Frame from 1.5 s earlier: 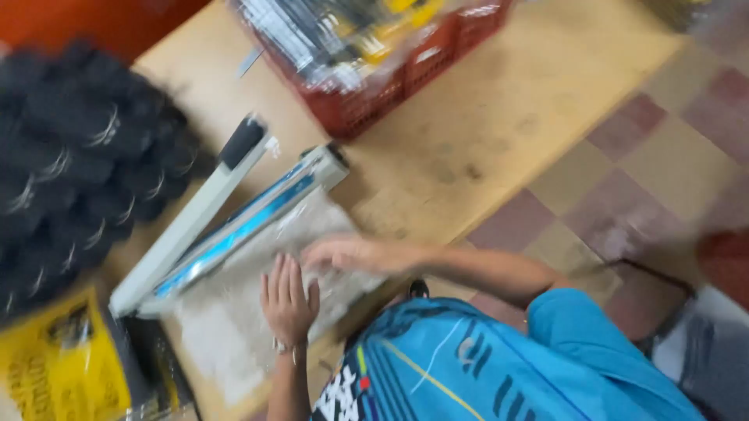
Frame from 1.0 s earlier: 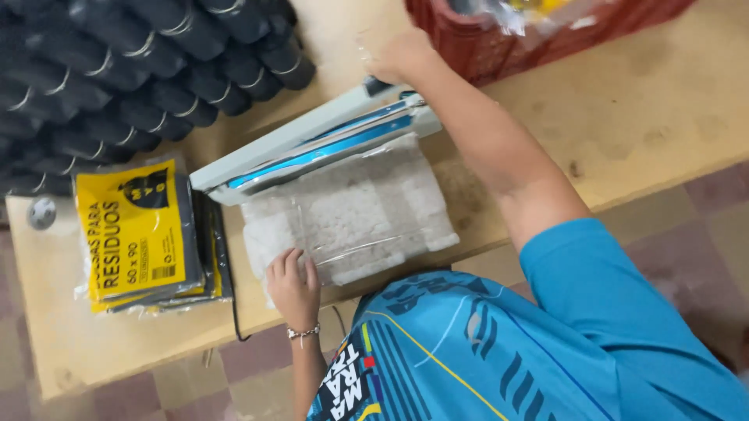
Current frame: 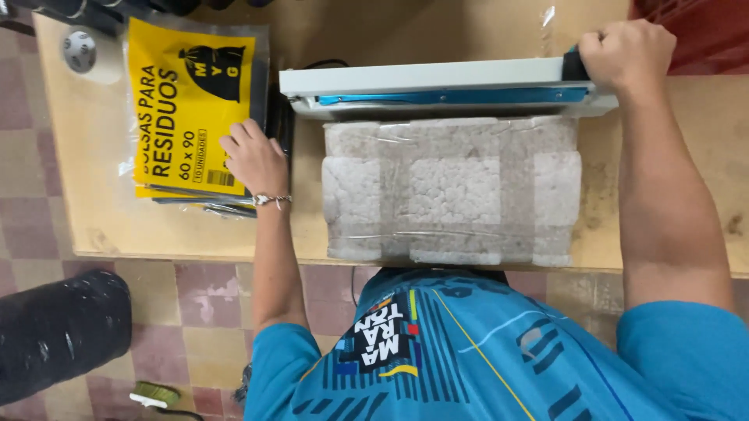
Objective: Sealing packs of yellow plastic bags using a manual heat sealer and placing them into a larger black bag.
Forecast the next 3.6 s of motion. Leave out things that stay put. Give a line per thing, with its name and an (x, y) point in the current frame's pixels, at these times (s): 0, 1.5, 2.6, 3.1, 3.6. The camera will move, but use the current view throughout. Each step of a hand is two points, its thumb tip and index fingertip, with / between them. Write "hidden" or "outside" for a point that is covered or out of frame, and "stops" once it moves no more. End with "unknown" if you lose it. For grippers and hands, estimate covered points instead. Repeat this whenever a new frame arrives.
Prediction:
white heat sealer with lever arm: (451, 82) (455, 74) (459, 51) (463, 49) (471, 61)
yellow pack of trash bags: (197, 108) (324, 217) (432, 207) (431, 202) (458, 230)
left hand: (268, 142)/(250, 133) (392, 243)/(401, 237) (364, 139)/(365, 140) (361, 139)/(361, 145) (461, 58)/(440, 42)
right hand: (595, 34)/(600, 46) (594, 33)/(602, 40) (506, 135)/(508, 133) (481, 70)/(477, 58) (494, 122)/(485, 137)

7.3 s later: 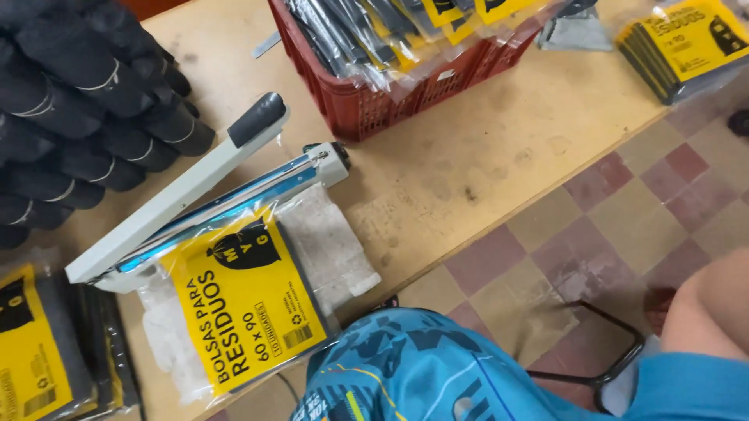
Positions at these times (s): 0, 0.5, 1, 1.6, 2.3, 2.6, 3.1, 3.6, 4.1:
yellow pack of trash bags: (248, 298) (248, 298) (248, 298) (271, 278) (233, 302) (188, 323) (238, 383) outside (271, 299)

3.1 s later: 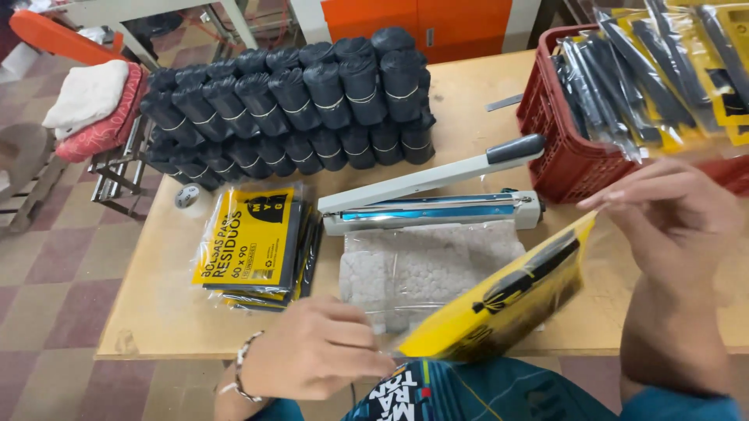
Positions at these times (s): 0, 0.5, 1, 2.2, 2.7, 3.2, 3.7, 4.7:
white heat sealer with lever arm: (431, 179) (431, 179) (431, 179) (431, 179) (431, 179) (432, 177) (429, 196) (432, 205)
yellow pack of trash bags: (503, 298) (462, 346) (432, 291) (435, 291) (431, 284) (431, 274) stops
left hand: (382, 359)/(387, 369) (318, 387)/(336, 385) (359, 229)/(354, 229) (378, 244)/(372, 244) (375, 235)/(373, 233) (374, 222)/(374, 220) (371, 224)/(368, 221) (387, 247)/(374, 242)
right hand: (604, 201)/(613, 202) (619, 342)/(592, 318) (478, 231)/(477, 222) (418, 206)/(421, 205) (488, 225)/(494, 222) (455, 190)/(456, 191) (431, 173)/(448, 185) (434, 182)/(448, 193)

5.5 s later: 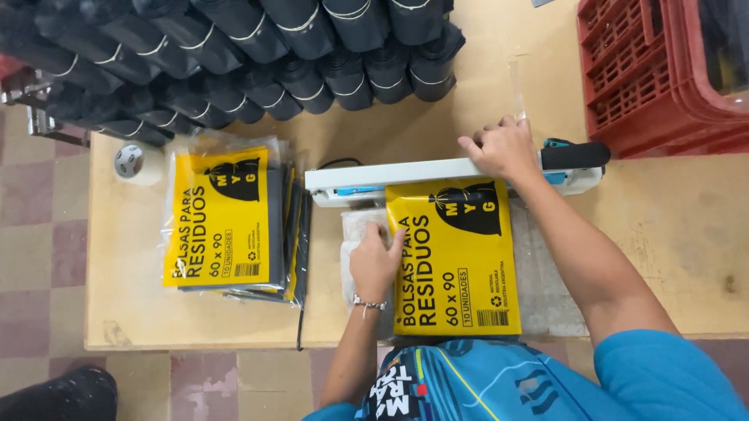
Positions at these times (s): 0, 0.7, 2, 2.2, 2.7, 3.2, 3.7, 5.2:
yellow pack of trash bags: (452, 257) (451, 231) (445, 231) (451, 243) (504, 254) (540, 265) (547, 263) (666, 226)
left hand: (406, 229)/(388, 235) (406, 222)/(399, 231) (386, 217)/(382, 220) (408, 224)/(402, 218) (520, 239)/(504, 241) (519, 253)/(524, 253) (537, 254)/(526, 250) (274, 249)/(253, 244)
right hand: (460, 138)/(476, 147) (468, 121)/(477, 129) (497, 185)/(498, 178) (498, 206)/(491, 204) (622, 236)/(607, 245) (697, 250)/(676, 256) (715, 252)/(690, 260) (681, 248)/(699, 223)

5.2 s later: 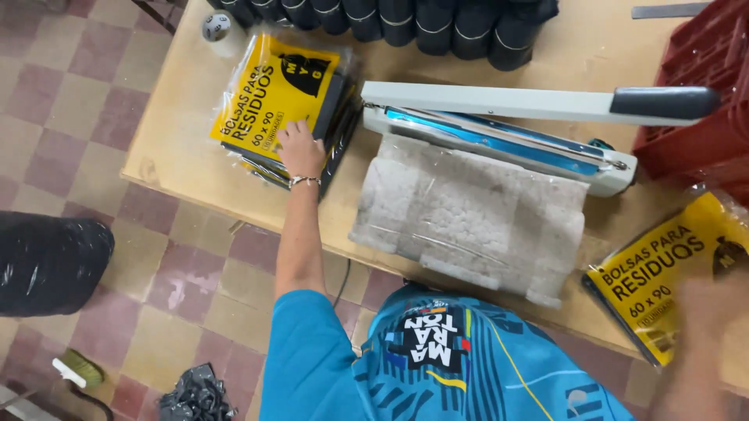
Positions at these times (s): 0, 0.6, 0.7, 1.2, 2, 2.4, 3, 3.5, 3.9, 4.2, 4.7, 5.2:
white heat sealer with lever arm: (527, 103) (527, 103) (527, 103) (527, 103) (527, 103) (527, 103) (515, 118) (505, 133) (507, 128) (506, 126) (508, 142) (515, 123)
yellow pack of trash bags: (676, 275) (690, 295) stops
yellow pack of trash bags: (279, 103) (320, 129) (322, 130) (323, 116) (467, 219) (470, 205) (471, 205) stops
yellow pack of trash bags: hidden (277, 91) (277, 91) (277, 91) (277, 91) (277, 91) (277, 91) (277, 91) (285, 94) (287, 96) (283, 106) (241, 90)
left hand: (318, 140)/(303, 127) (317, 114)/(285, 102) (313, 107)/(265, 98) (300, 109)/(297, 106) (430, 155)/(423, 147) (425, 137)/(420, 140) (425, 135)/(421, 144) (385, 117)/(379, 130) (247, 79)/(239, 86) (248, 69)/(242, 78) (245, 67)/(245, 71) (178, 64)/(185, 83)
right hand: (687, 277)/(714, 258) (602, 254)/(605, 255) (575, 245)/(579, 242) (466, 212)/(470, 195) (543, 188)/(545, 184) (558, 157)/(559, 159) (522, 88)/(543, 116) (528, 105)/(534, 124) (528, 101)/(530, 117) (530, 104)/(531, 115) (533, 116)/(535, 127) (530, 107)/(533, 114)

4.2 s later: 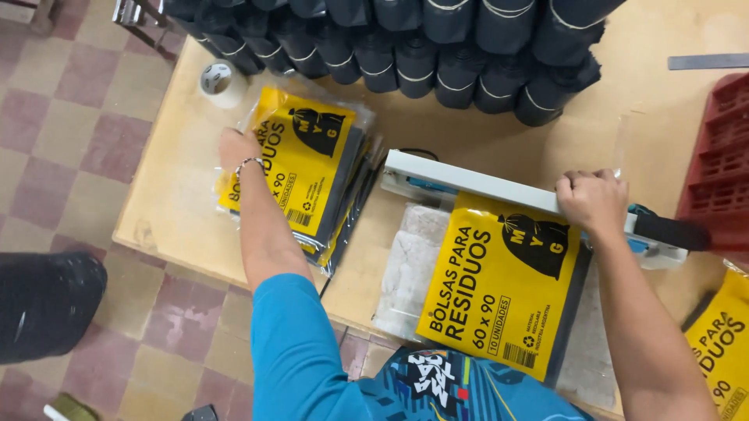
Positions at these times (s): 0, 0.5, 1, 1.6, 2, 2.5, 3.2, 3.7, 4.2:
white heat sealer with lever arm: (536, 199) (536, 211) (555, 213) (586, 209) (586, 209) (586, 209) (586, 209) (545, 198) (537, 203)
yellow pack of trash bags: (501, 287) (501, 287) (501, 287) (510, 285) (702, 341) outside stops
yellow pack of trash bags: (293, 158) (289, 171) (258, 228) (411, 394) outside (558, 366) (499, 283) stops
left hand: (250, 131)/(242, 140) (246, 131)/(246, 133) (181, 197)/(188, 208) (300, 368)/(311, 363) outside/(459, 414) (471, 347)/(473, 353) (444, 213)/(438, 214) (443, 206)/(438, 216) (355, 210)/(345, 202)
right hand: (564, 180)/(561, 184) (565, 188)/(565, 195) (573, 197)/(575, 204) (581, 293)/(585, 289) outside (627, 359)/(645, 302) (598, 237)/(603, 241) (568, 172)/(583, 193) (572, 184)/(571, 192)

